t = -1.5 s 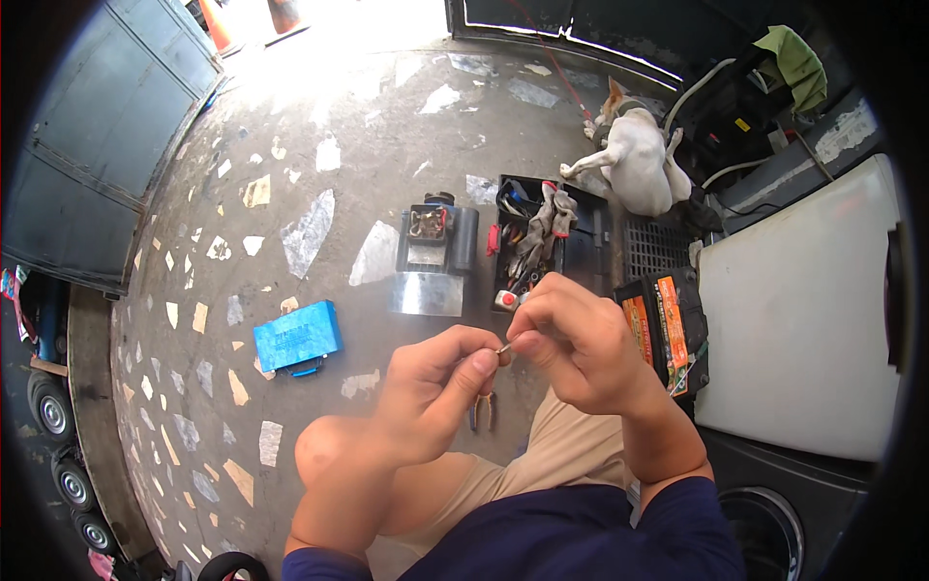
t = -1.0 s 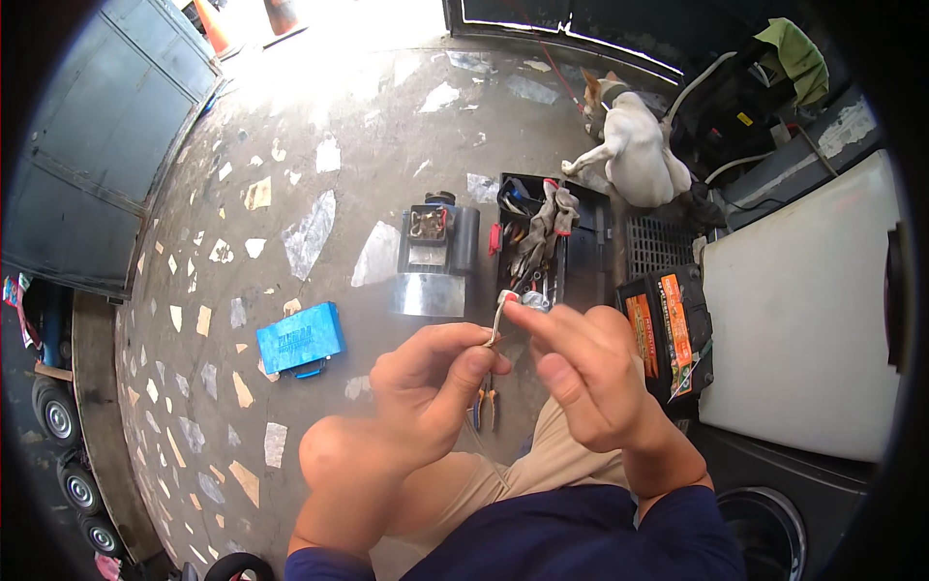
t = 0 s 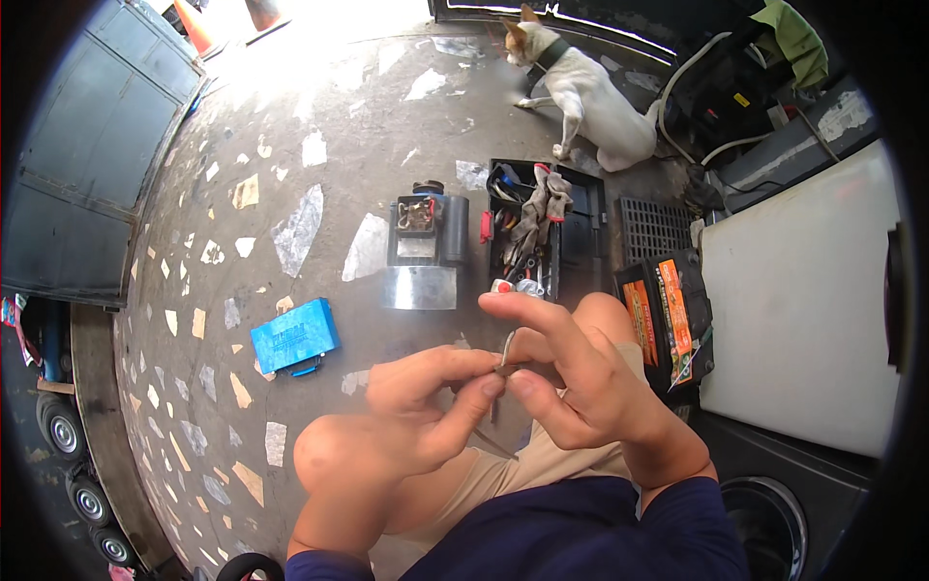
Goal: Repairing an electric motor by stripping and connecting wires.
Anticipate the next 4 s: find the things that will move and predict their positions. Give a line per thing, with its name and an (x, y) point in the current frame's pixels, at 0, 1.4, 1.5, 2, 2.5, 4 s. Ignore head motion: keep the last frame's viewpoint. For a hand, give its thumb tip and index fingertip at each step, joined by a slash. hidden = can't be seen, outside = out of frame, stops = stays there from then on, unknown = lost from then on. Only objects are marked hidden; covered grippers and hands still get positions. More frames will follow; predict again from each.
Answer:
short white electrical wire: (504, 363) (488, 353) (490, 354) (489, 363) (498, 370) (526, 360)
left hand: (495, 381)/(497, 360) (488, 355)/(486, 340) (491, 359)/(491, 344) (493, 364)/(491, 357) (507, 373)/(508, 359) (532, 360)/(521, 353)
right hand: (516, 383)/(495, 290) (512, 360)/(505, 333) (519, 355)/(512, 339) (526, 365)/(521, 355) (530, 360)/(525, 358) (551, 355)/(551, 345)

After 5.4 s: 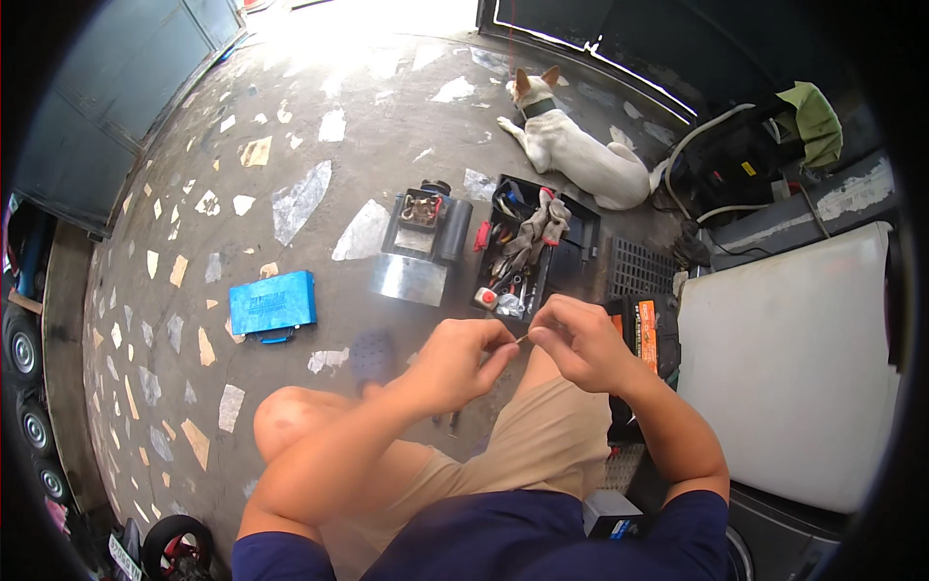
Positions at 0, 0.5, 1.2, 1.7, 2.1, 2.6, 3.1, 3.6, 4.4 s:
short white electrical wire: (517, 341) (514, 338) (515, 341) (483, 316) (437, 296) (431, 227) (433, 220) (425, 235) (414, 222)
left hand: (514, 349)/(512, 343) (519, 345)/(515, 331) (515, 347)/(512, 340) (478, 294)/(471, 271) (419, 289)/(415, 283) (415, 229)/(412, 226) (422, 223)/(420, 221) (415, 226)/(418, 220) (412, 227)/(416, 215)
right hand: (537, 334)/(542, 327) (537, 335)/(541, 326) (537, 339)/(545, 327) (502, 320)/(498, 308) (459, 300)/(460, 301) (448, 226)/(455, 228) (450, 216)/(459, 217) (429, 247)/(438, 243) (460, 249)/(461, 243)

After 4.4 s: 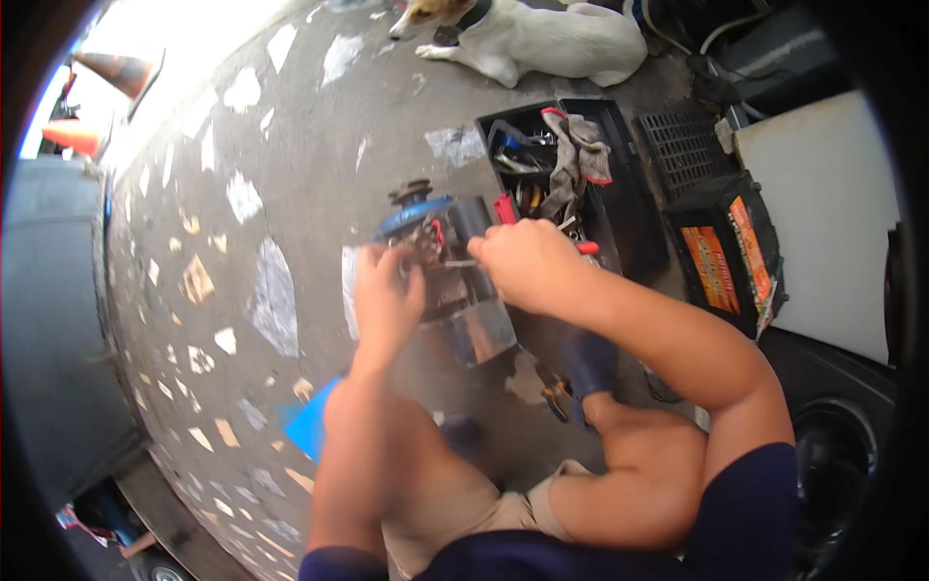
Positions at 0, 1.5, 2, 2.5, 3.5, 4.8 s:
short white electrical wire: (412, 263) (389, 258) (390, 257) (387, 256) (393, 251) (442, 237)
red-handled screwdriver: (534, 256) (516, 238) (524, 233) (518, 238) (520, 226) hidden
left hand: (414, 270)/(409, 252) (399, 273)/(395, 257) (401, 270)/(395, 254) (398, 272)/(390, 254) (398, 268)/(398, 254) (419, 269)/(408, 246)
right hand: (496, 265)/(491, 255) (454, 262)/(453, 261) (456, 259)/(457, 257) (448, 265)/(449, 264) (446, 248)/(448, 241) (473, 230)/(481, 225)

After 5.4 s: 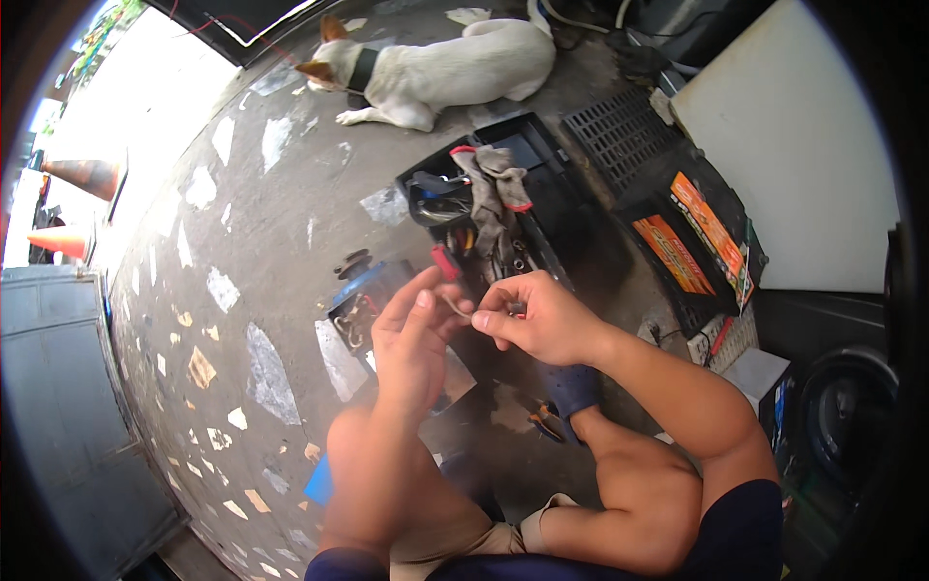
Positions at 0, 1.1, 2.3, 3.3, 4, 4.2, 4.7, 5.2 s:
short white electrical wire: (459, 309) (502, 331) (434, 411) (494, 373) (488, 369) (491, 366) (477, 447) (467, 385)
left hand: (428, 297)/(436, 270) (496, 340)/(504, 329) (459, 360)/(481, 366) (494, 374)/(493, 372) (489, 369)/(491, 374) (495, 365)/(495, 362) (490, 374)/(495, 386) (468, 381)/(466, 379)
right hand: (475, 318)/(488, 333) (514, 309)/(501, 312) (479, 332)/(474, 325) (569, 350)/(568, 334) (511, 379)/(511, 368) (514, 344)/(511, 362) (519, 375)/(510, 370) (482, 374)/(474, 370)

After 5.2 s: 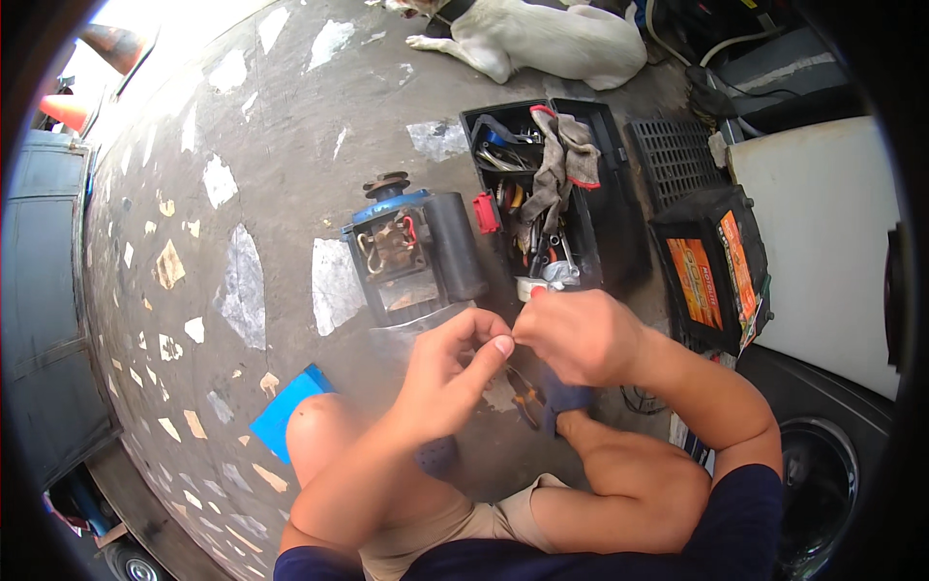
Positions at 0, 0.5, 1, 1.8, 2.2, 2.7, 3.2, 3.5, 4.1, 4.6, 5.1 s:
short white electrical wire: (505, 346) (480, 324) (495, 343) (482, 322) (475, 333) (473, 334) (483, 339) (458, 349) (477, 331) stops
left hand: (506, 341)/(502, 338) (482, 324)/(479, 315) (497, 346)/(501, 347) (480, 324)/(480, 324) (483, 330)/(472, 323) (480, 333)/(469, 326) (485, 342)/(480, 333) (481, 338)/(475, 330) (476, 329)/(471, 321) (477, 325)/(473, 319) (463, 313)/(467, 313)
right hand: (526, 336)/(521, 330) (493, 323)/(489, 312) (507, 328)/(505, 312) (497, 322)/(492, 314) (489, 327)/(486, 325) (488, 334)/(487, 330) (491, 331)/(497, 331) (490, 332)/(498, 333) (490, 328)/(494, 326) (484, 328)/(487, 331) (474, 319)/(476, 313)

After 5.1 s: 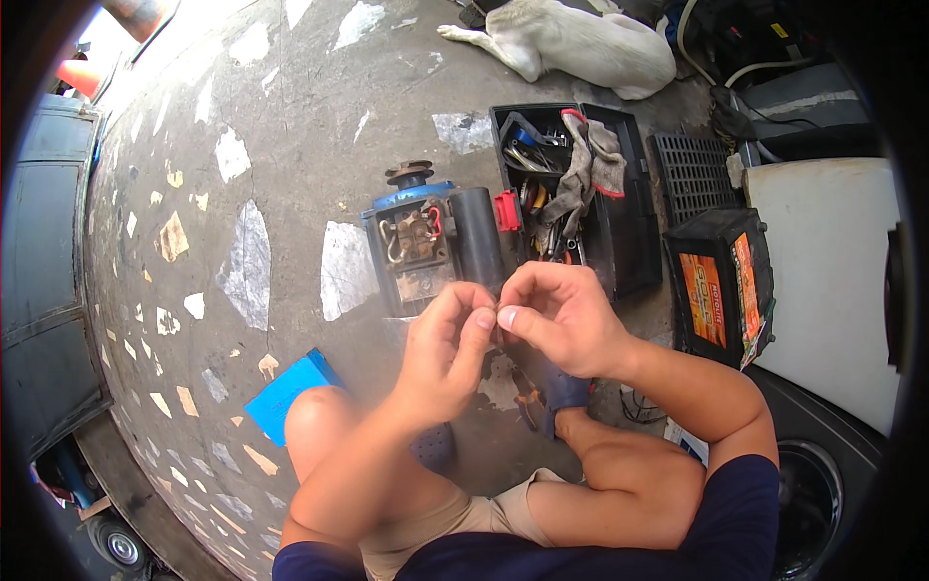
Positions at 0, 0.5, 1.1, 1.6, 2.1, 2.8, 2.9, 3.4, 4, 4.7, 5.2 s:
short white electrical wire: (498, 328) (491, 333) (488, 336) (476, 323) (460, 292) (385, 247) (385, 248) (379, 251) (392, 255) (376, 258) (399, 257)
left hand: (488, 311)/(491, 310) (481, 310)/(477, 306) (478, 301)/(481, 309) (473, 296)/(485, 302) (432, 284)/(440, 284) (381, 250)/(384, 237) (381, 252)/(384, 239) (380, 255)/(382, 245) (389, 251)/(387, 250) (390, 250)/(387, 241) (389, 243)/(395, 244)
right hand: (500, 317)/(502, 312) (494, 317)/(493, 311) (500, 320)/(496, 306) (507, 315)/(499, 302) (525, 276)/(524, 263) (435, 246)/(424, 229) (433, 248)/(422, 229) (416, 256)/(408, 229) (418, 264)/(409, 246) (412, 245)/(409, 234) (410, 264)/(409, 245)

